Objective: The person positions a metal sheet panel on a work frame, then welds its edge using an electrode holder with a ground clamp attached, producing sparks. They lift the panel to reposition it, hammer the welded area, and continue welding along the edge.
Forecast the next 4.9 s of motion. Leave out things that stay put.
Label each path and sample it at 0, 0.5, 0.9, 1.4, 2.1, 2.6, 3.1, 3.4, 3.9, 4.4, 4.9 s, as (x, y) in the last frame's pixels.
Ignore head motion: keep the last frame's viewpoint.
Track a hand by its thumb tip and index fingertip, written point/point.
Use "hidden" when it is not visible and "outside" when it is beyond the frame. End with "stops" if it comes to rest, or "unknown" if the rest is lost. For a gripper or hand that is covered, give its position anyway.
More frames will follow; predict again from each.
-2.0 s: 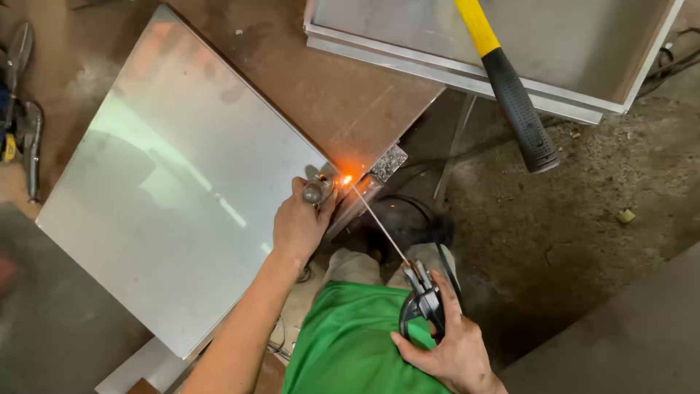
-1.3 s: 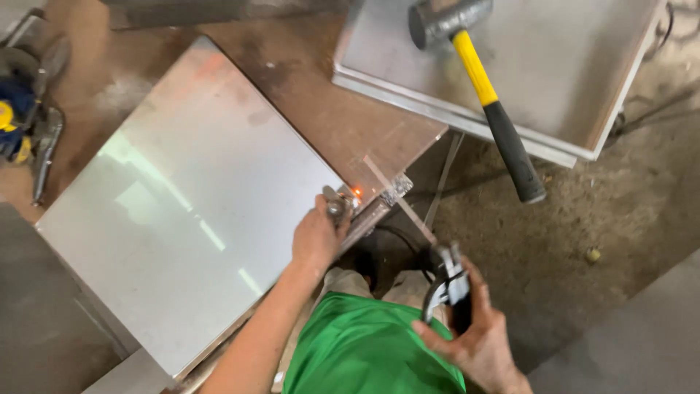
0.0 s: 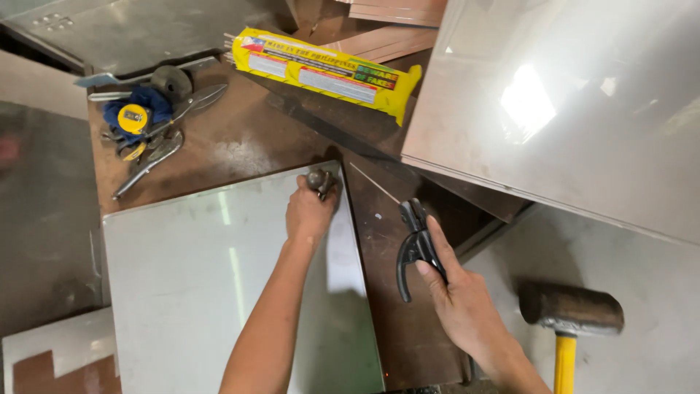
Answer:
black electrode holder with welding rod: (424, 241) (420, 234) (420, 230) (417, 226) (416, 225) (415, 227) (416, 227) (416, 227) (443, 272) outside outside
ball-peen hammer with steel handle: (319, 183) (324, 178) (323, 173) (322, 171) (323, 171) (322, 173) (320, 172) (321, 171) (323, 171) (315, 197) (205, 351)
left hand: (336, 190)/(311, 187) (336, 184)/(311, 180) (336, 183)/(310, 176) (335, 183)/(311, 175) (335, 182)/(313, 176) (341, 172)/(313, 174) (342, 176)/(309, 171) (337, 182)/(312, 174) (336, 179)/(310, 171) (329, 209)/(306, 196) (225, 358)/(209, 342)
right hand: (421, 268)/(436, 219) (414, 255)/(436, 215) (416, 252)/(436, 209) (412, 248)/(426, 207) (411, 246)/(425, 205) (411, 249)/(425, 206) (411, 249)/(426, 207) (411, 249)/(425, 211) (438, 299)/(458, 251) outside outside

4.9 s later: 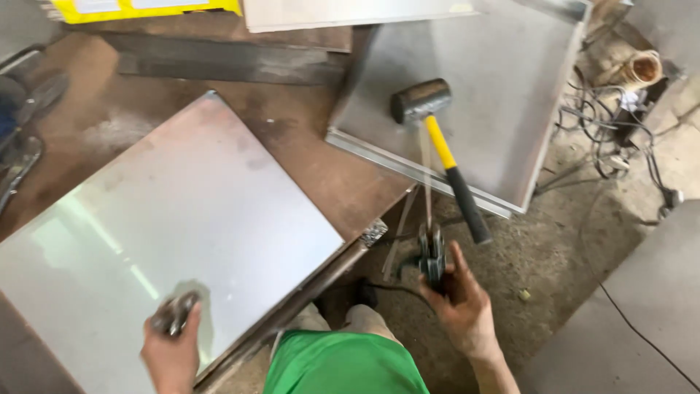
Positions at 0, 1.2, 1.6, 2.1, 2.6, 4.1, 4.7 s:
black electrode holder with welding rod: (433, 263) (539, 208) stops
ball-peen hammer with steel handle: (175, 315) (268, 331) (278, 296) (372, 230) (377, 219) (356, 230) (326, 170)
left hand: (198, 308)/(176, 309) (282, 332)/(261, 341) (260, 247)/(254, 248) (287, 211)/(267, 197) (295, 202)/(272, 183) (293, 205)/(273, 185) (259, 178)/(234, 163)
right hand: (430, 290)/(451, 249) (519, 215)/(524, 206) (343, 304)/(350, 267) (368, 236)/(376, 246) (369, 222)/(378, 238) (351, 243)/(362, 241) (317, 176)/(331, 182)

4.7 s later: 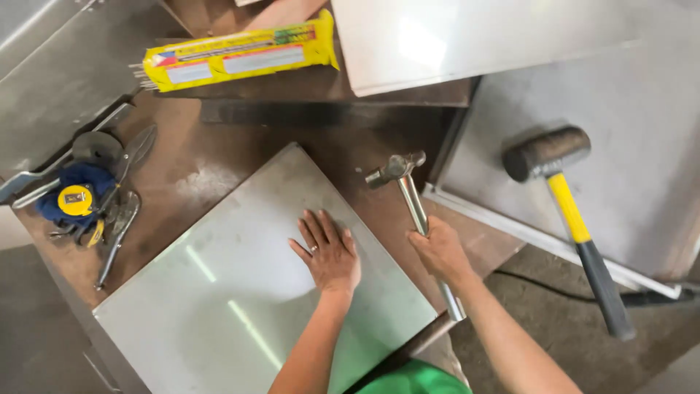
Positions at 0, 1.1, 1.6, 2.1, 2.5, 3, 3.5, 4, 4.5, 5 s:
ball-peen hammer with steel handle: (421, 224) (449, 169) (180, 183) (123, 219) (141, 209) (240, 152) (266, 133) (414, 233) (528, 373) outside
left hand: (346, 229)/(320, 211) (269, 218)/(234, 207) (252, 238)/(216, 227) (254, 240)/(216, 228) (256, 239)/(223, 227) (259, 240)/(224, 228) (262, 239)/(226, 228) (252, 233)/(218, 222) (224, 188)/(213, 196) (339, 383)/(322, 346)
right hand: (411, 232)/(426, 237) (457, 186)/(458, 162) (180, 199)/(190, 181) (127, 235)/(139, 223) (145, 222)/(151, 209) (241, 167)/(244, 157) (264, 138)/(269, 128) (402, 248)/(419, 248) (494, 360)/(511, 370) outside

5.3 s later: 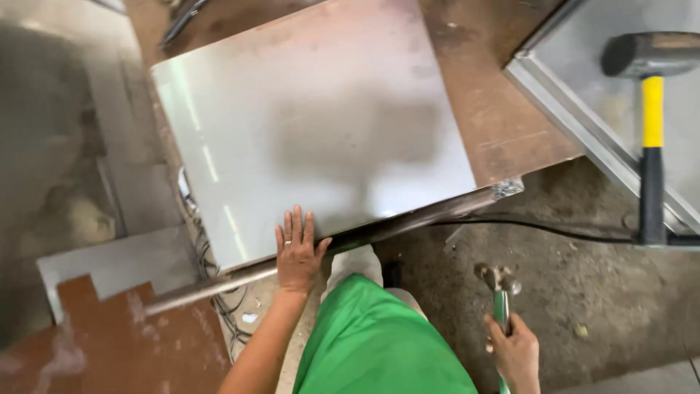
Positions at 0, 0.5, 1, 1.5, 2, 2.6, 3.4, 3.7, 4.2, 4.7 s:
ball-peen hammer with steel handle: (501, 317) (453, 304) (350, 281) (318, 274) (317, 281) (396, 252) (429, 251) (483, 132) (500, 134) (500, 134)
left hand: (332, 239)/(313, 212) (316, 234)/(306, 218) (292, 193)/(286, 160) (294, 191)/(286, 156) (296, 193)/(288, 157) (297, 194)/(291, 158) (325, 223)/(324, 192) (247, 171)/(212, 153) (205, 158)/(186, 157) (214, 160)/(187, 153)
right hand: (489, 316)/(494, 329) (446, 320)/(451, 305) (315, 303)/(310, 282) (284, 290)/(282, 270) (282, 300)/(277, 281) (359, 264)/(364, 246) (385, 257)/(397, 241) (464, 134)/(480, 136) (420, 101)/(448, 74) (418, 105)/(446, 77)

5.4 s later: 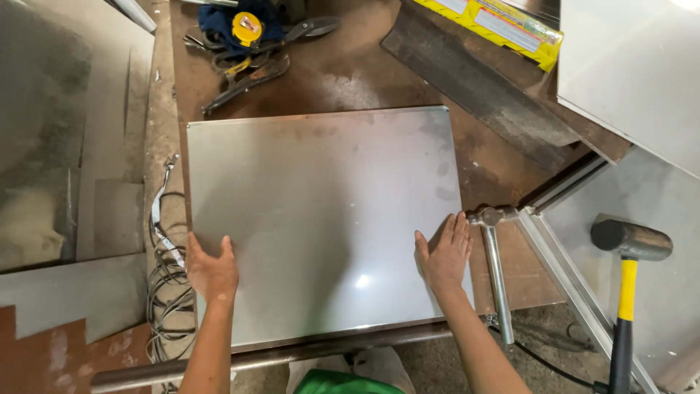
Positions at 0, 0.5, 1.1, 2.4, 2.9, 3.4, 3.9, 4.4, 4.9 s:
left hand: (225, 239)/(188, 235) (228, 234)/(188, 230) (235, 235)/(195, 229) (382, 291)/(375, 225) (388, 296)/(382, 228) (345, 312)/(390, 265) (315, 332)/(386, 301) (302, 334)/(380, 314) (304, 336)/(382, 305)
right hand: (416, 236)/(454, 217) (419, 240)/(464, 226) (424, 238)/(467, 224) (649, 372)/(660, 393) outside outside outside outside outside

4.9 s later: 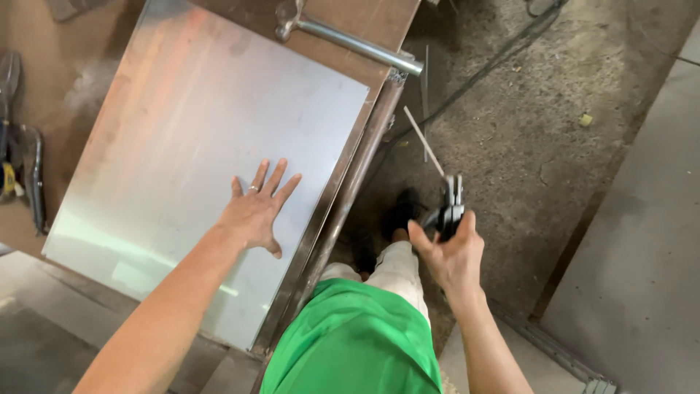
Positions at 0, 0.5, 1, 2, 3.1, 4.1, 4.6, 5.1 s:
black electrode holder with welding rod: (448, 213) (440, 153) (441, 150) (425, 283) (392, 312) (395, 310) (401, 301) (399, 295)
right hand: (409, 227)/(446, 229) (408, 167)/(442, 172) (411, 163)/(446, 166) (397, 304)/(433, 288) (374, 342)/(402, 306) (377, 338)/(402, 301) (386, 333)/(413, 292) (388, 325)/(410, 283)

